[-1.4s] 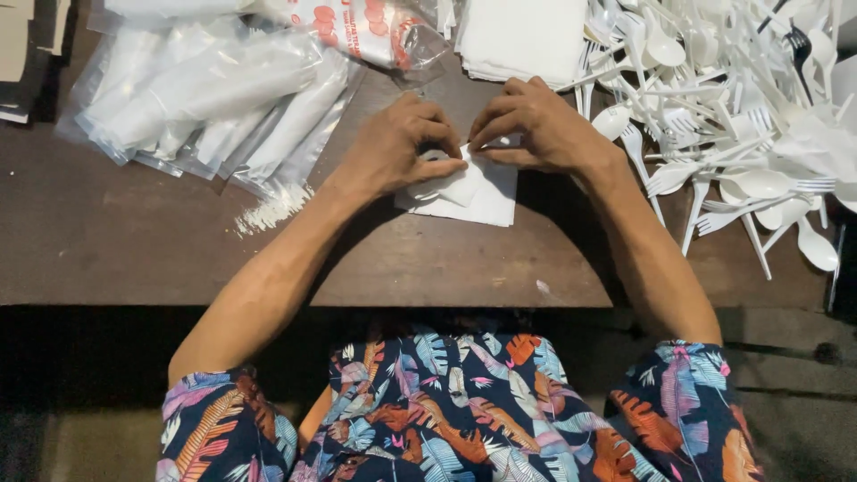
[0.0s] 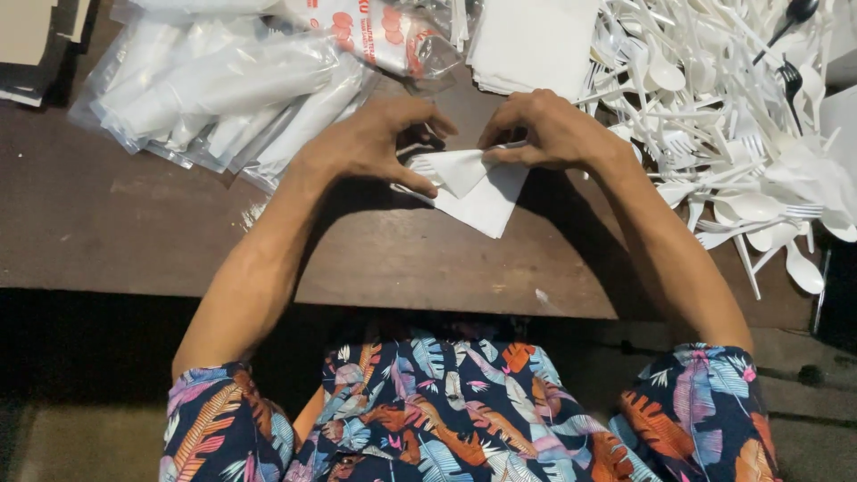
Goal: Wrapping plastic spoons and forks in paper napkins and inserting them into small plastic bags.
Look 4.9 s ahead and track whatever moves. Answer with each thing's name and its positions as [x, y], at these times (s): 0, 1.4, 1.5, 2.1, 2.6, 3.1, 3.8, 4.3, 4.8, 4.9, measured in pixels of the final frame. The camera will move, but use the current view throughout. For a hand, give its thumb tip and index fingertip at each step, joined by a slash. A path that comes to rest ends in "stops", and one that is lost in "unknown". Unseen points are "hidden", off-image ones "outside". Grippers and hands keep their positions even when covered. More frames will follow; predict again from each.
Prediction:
white paper napkin with plastic spoon and fork: [471, 183] [475, 188] [475, 188] [475, 190] [475, 194] [476, 198] [504, 89] [493, 103] [492, 97] [491, 94]
left hand: [431, 195]/[451, 136] [435, 195]/[440, 179] [434, 195]/[435, 181] [433, 193]/[443, 153] [433, 193]/[431, 177] [453, 183]/[442, 153] [503, 108]/[488, 89] [495, 120]/[478, 98] [504, 131]/[490, 118] [497, 126]/[483, 122]
right hand: [488, 161]/[485, 149] [483, 169]/[477, 154] [482, 170]/[482, 160] [489, 168]/[484, 162] [488, 183]/[489, 172] [475, 195]/[483, 177] [511, 112]/[516, 111] [492, 120]/[495, 111] [501, 127]/[509, 120] [504, 128]/[512, 123]

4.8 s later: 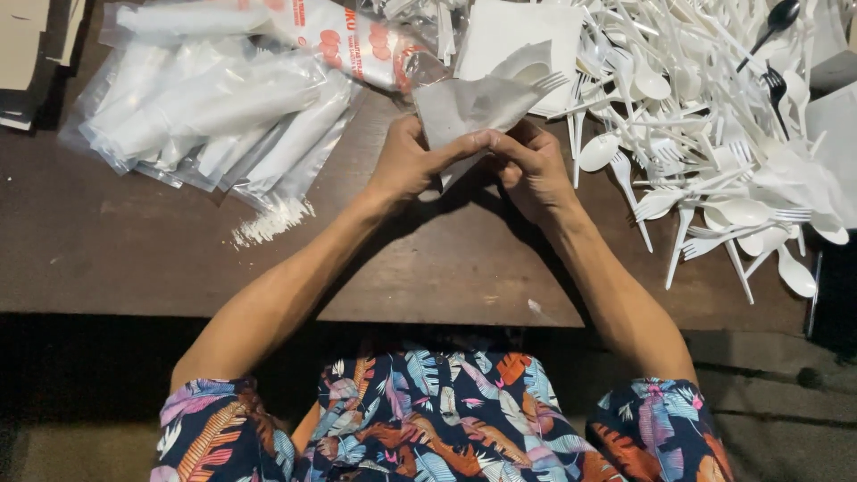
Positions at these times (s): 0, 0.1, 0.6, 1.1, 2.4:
white paper napkin with plastic spoon and fork: [477, 110] [476, 107] [476, 112] [478, 118] [505, 153]
left hand: [489, 144]/[475, 130] [482, 139]/[469, 135] [478, 129]/[464, 123] [480, 138]/[466, 132] [479, 184]/[493, 157]
right hand: [487, 139]/[495, 132] [490, 139]/[498, 135] [484, 140]/[485, 124] [484, 138]/[486, 127] [540, 156]/[533, 124]

